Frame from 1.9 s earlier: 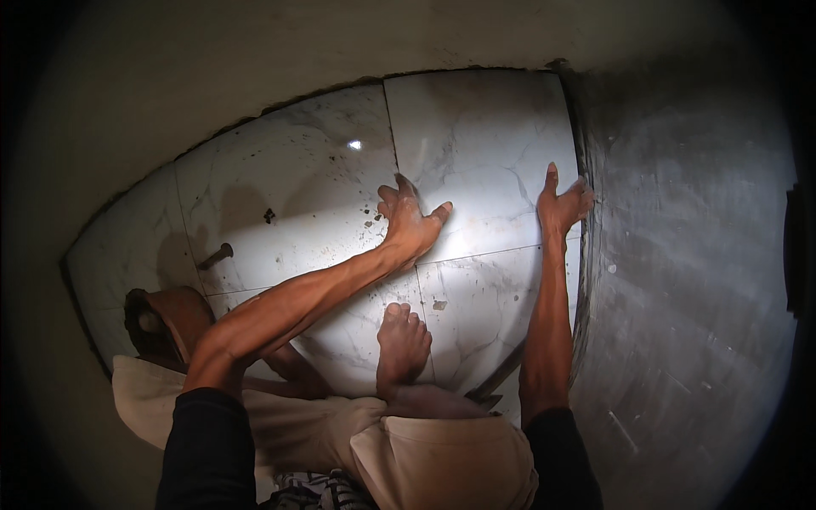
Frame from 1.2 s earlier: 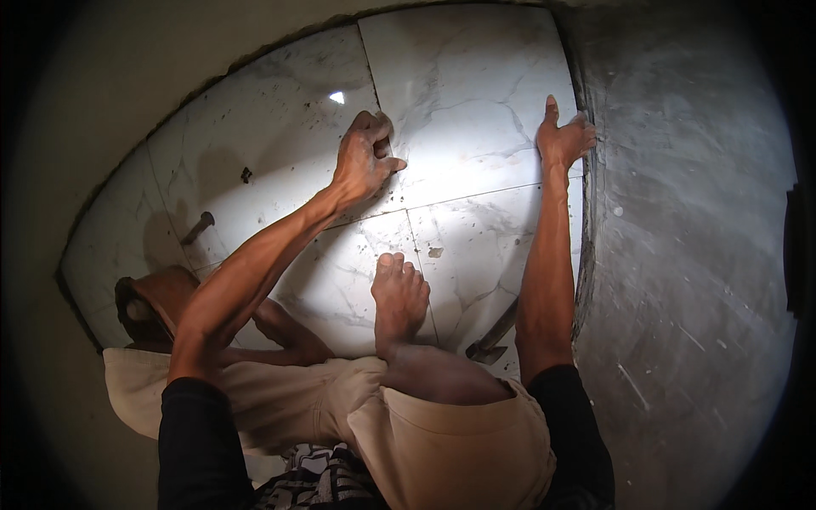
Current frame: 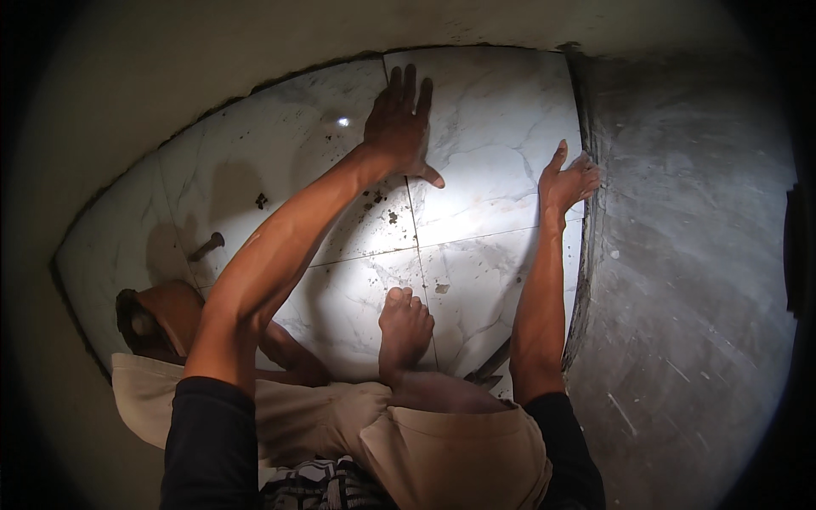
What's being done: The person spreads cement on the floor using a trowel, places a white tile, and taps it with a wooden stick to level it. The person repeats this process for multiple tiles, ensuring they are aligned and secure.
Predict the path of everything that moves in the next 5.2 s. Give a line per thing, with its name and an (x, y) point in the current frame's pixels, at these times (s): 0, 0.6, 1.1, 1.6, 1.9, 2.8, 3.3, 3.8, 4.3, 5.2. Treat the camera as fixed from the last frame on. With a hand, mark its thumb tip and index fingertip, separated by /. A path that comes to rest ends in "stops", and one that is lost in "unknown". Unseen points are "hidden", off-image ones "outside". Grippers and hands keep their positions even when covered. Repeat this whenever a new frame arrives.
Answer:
wooden-handled hammer: (500, 357) (500, 357) (500, 357) (500, 357) (500, 357) (500, 357) (500, 357) (519, 341) (582, 185) (556, 65)
left hand: (434, 176)/(425, 80) (462, 156)/(454, 60) (462, 160)/(459, 62) (445, 159)/(449, 59) (450, 162)/(454, 63) (459, 159)/(465, 64) (446, 133)/(447, 59) (440, 143)/(408, 78) (458, 158)/(438, 82) (458, 152)/(434, 65)
right hand: (559, 147)/(584, 156) (552, 132)/(580, 144) (554, 135)/(579, 144) (541, 60)/(550, 58) (520, 65)/(536, 53) (536, 68)/(556, 67) (505, 356)/(513, 359) (396, 293)/(405, 297) (621, 248)/(641, 231) (565, 39)/(577, 20)

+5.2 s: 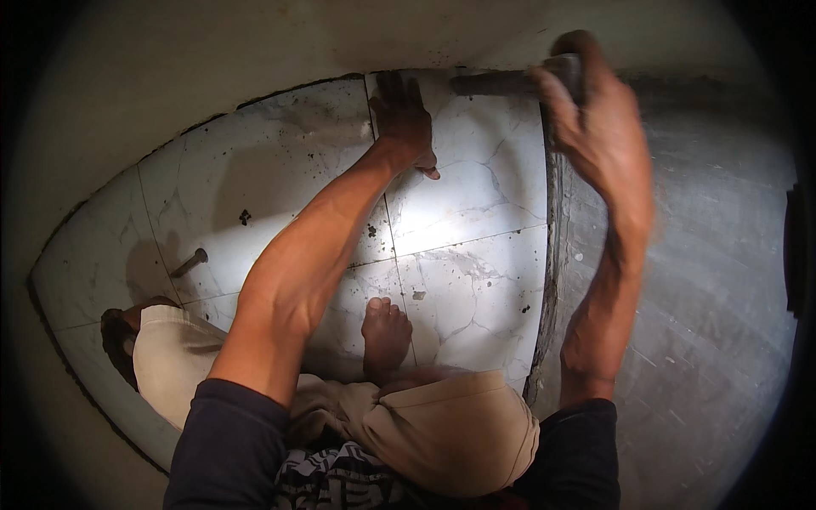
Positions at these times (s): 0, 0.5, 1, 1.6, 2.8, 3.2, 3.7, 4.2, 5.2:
wooden-handled hammer: (525, 84) (509, 93) (523, 114) (471, 159) (472, 154) (472, 156) (477, 157) (455, 164) (517, 154)
left hand: (430, 166)/(409, 82) (429, 169)/(412, 86) (423, 170)/(391, 83) (417, 172)/(379, 91) (418, 172)/(380, 91) (420, 169)/(377, 89) (418, 170)/(378, 93) (396, 179)/(375, 98) (412, 171)/(396, 89)
right hand: (540, 74)/(553, 53) (527, 78)/(540, 60) (555, 121)/(569, 111) (492, 204)/(514, 189) (489, 207)/(511, 194) (492, 207)/(516, 193) (497, 207)/(518, 194) (473, 217)/(496, 204) (532, 204)/(550, 202)

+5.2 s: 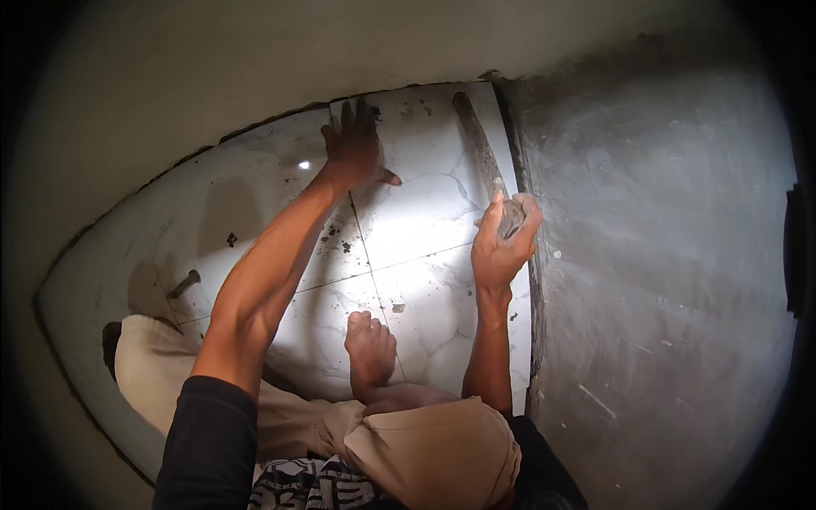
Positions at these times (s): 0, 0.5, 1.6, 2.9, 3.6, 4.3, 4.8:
wooden-handled hammer: (487, 162) (503, 151) (528, 148) (531, 144) (535, 142) (436, 173) (412, 151)
right hand: (494, 202)/(511, 197) (512, 185)/(528, 180) (532, 177)/(548, 173) (540, 167)/(555, 164) (541, 167)/(554, 163) (466, 207)/(483, 196) (440, 183)/(457, 175)

